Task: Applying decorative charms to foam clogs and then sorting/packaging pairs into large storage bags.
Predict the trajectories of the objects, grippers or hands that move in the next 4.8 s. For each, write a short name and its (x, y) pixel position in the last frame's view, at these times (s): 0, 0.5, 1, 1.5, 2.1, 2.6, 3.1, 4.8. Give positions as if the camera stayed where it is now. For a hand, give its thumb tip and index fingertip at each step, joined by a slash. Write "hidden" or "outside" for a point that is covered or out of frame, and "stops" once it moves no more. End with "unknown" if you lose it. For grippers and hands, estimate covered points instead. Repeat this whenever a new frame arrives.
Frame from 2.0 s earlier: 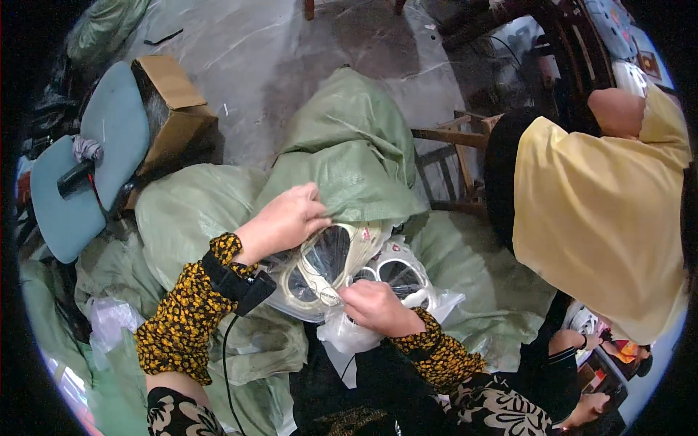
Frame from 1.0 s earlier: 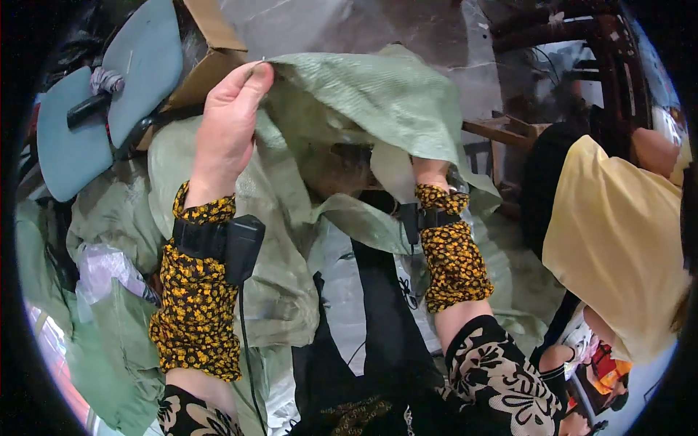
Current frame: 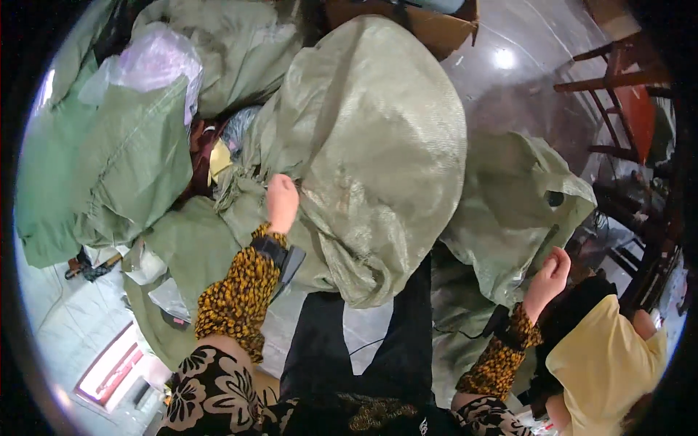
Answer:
green woven sack: (513, 207) (513, 207) (513, 207) (513, 207) (513, 207) (513, 207) (513, 207) (515, 174)
large pale green woven sack: (365, 158) (353, 151) (308, 172) (291, 175) (279, 183) (322, 175) (388, 125) (388, 125)
bagged pair of white clogs with charms: hidden hidden (394, 128) (386, 128) (400, 141) (417, 222) (581, 374) (552, 214)
left hand: (281, 180)/(280, 182) (287, 155)/(295, 158) (164, 63)/(188, 41) (181, 49)/(193, 44) (172, 53)/(185, 46) (246, 56)/(264, 51) (464, 198)/(462, 190) (453, 184)/(451, 190)
right hand: (546, 252)/(547, 244) (296, 200)/(290, 191) (415, 87)/(440, 67) (411, 145)/(432, 104) (431, 145)/(438, 128) (508, 263)/(515, 239) (565, 395)/(578, 378) (530, 270)/(527, 261)

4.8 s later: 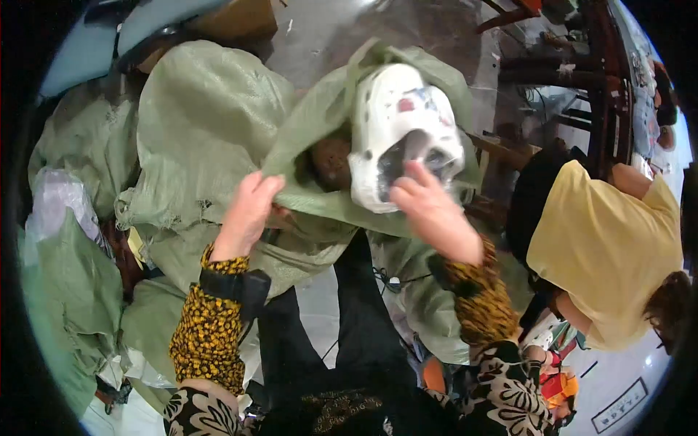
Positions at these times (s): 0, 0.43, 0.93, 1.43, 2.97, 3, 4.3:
green woven sack: (336, 125) (368, 103) (310, 139) stops
large pale green woven sack: (207, 147) (207, 147) (182, 202) (185, 196) (356, 5) stops
bagged pair of white clogs with charms: (404, 136) (366, 177) (366, 177) (366, 177) hidden hidden hidden
white clogs in frosted white bag: hidden hidden hidden hidden (186, 209) (191, 210) (125, 172)
left hand: (280, 176)/(285, 181) (319, 200)/(311, 213) (248, 229)/(242, 227) (222, 264)/(219, 254) (217, 200)/(208, 201) (219, 203)/(210, 204) (147, 195)/(118, 194)
right hand: (419, 202)/(409, 197) (339, 218)/(339, 215) (366, 178)/(360, 172) (198, 218)/(191, 205) (196, 194)/(189, 167) (194, 198)/(188, 169) (127, 111)/(131, 108)

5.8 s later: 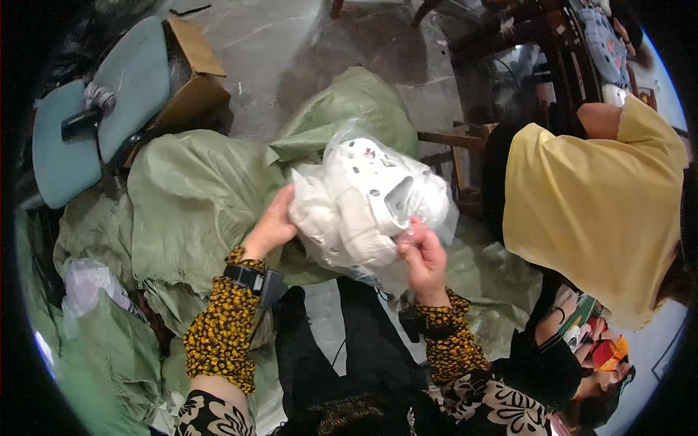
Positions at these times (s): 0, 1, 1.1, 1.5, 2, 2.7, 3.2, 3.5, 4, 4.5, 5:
green woven sack: (349, 112) (349, 112) (349, 112) (349, 131) (362, 105) (319, 139) stops
white clogs in frosted white bag: (322, 218) (366, 206) (366, 206) (366, 206) (366, 206) (340, 226) (305, 210) (312, 181) stops
bagged pair of white clogs with charms: (387, 191) (407, 224) (410, 229) (411, 232) (433, 220) (405, 215) (341, 185) stops
white clog in clear plastic bag: (150, 387) (150, 387) (150, 387) (150, 387) (150, 387) (150, 387) (150, 387) (150, 387) (150, 387) (188, 378) (186, 399)
bagged pair of blue clogs: (221, 378) (221, 378) (221, 378) (221, 378) (221, 378) (221, 378) (221, 378) (221, 378) (221, 378) (221, 378) (244, 348)
left hand: (301, 221)/(304, 183) (329, 120)/(326, 121) (357, 148)/(351, 144) (340, 162)/(335, 162) (436, 134)/(434, 130) (277, 162)/(274, 141) (280, 239)/(275, 232) (255, 250)/(246, 240) (221, 343)/(208, 342) (197, 381)/(192, 381) (193, 410)/(191, 407)
right hand: (399, 245)/(403, 246) (401, 304)/(403, 303) (401, 310)/(403, 310) (403, 316)/(408, 313) (406, 293)/(416, 283) (360, 196)/(362, 187) (372, 210)/(373, 194) (316, 270)/(305, 271) (291, 250)/(285, 253) (229, 361)/(214, 361) (268, 356)/(234, 363)

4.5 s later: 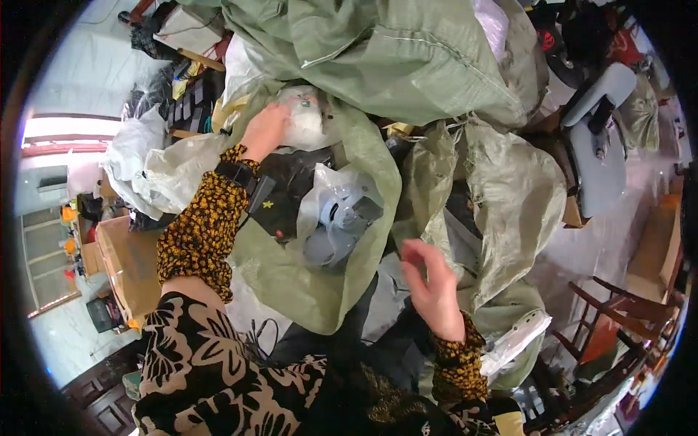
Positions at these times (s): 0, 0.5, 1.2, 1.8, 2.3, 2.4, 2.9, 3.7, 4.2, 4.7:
white clog in clear plastic bag: (303, 118) (277, 109) (252, 109) (348, 147) (367, 136) (366, 132) (420, 145) (492, 180) (563, 365) (531, 394)
loose white clog with charms: hidden hidden hidden hidden (305, 143) (306, 143) (308, 146) (362, 141) (566, 313) (531, 369)
bagged pair of blue clogs: (340, 216) (338, 222) (351, 224) (361, 232) (368, 238) (368, 238) (368, 238) hidden hidden hidden
left hand: (287, 123)/(286, 114) (256, 109)/(260, 107) (230, 140)/(235, 133) (317, 198)/(316, 198) (332, 122)/(324, 105) (333, 122)/(329, 106) (334, 115)/(318, 110) (345, 133)/(324, 122) (553, 348)/(550, 322) (526, 369)/(521, 359)
right hand: (406, 265)/(410, 243) (334, 260)/(332, 212) (357, 229)/(371, 209) (398, 175)/(424, 143) (379, 175)/(396, 129) (376, 164)/(392, 122) (405, 141)/(408, 133) (440, 227)/(447, 213) (522, 384)/(531, 383) (504, 406)/(507, 406)

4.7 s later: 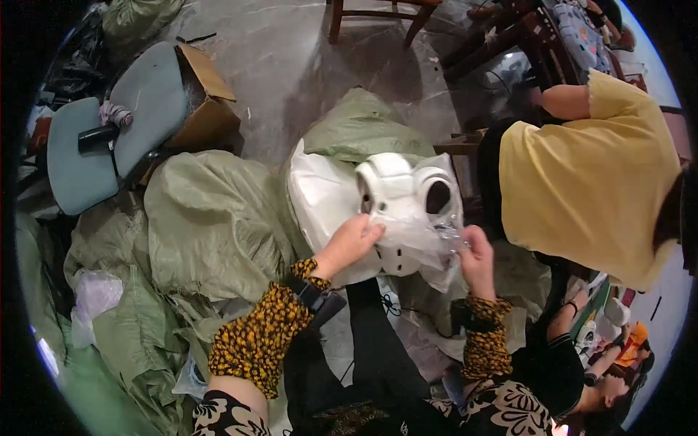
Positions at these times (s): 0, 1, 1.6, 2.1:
green woven sack: (360, 131) (385, 127) (378, 125) (357, 132)
white clog in clear plastic bag: (436, 207) (402, 199) (384, 167) (408, 169)
loose white clog with charms: (390, 207) (364, 215) (368, 191) (368, 191)
left hand: (383, 228)/(371, 231) (334, 125)/(331, 125) (346, 144)/(347, 135) (294, 155)/(299, 148)
right hand: (457, 244)/(458, 240) (427, 239)/(427, 233) (392, 156)/(386, 145) (407, 223)/(403, 184)

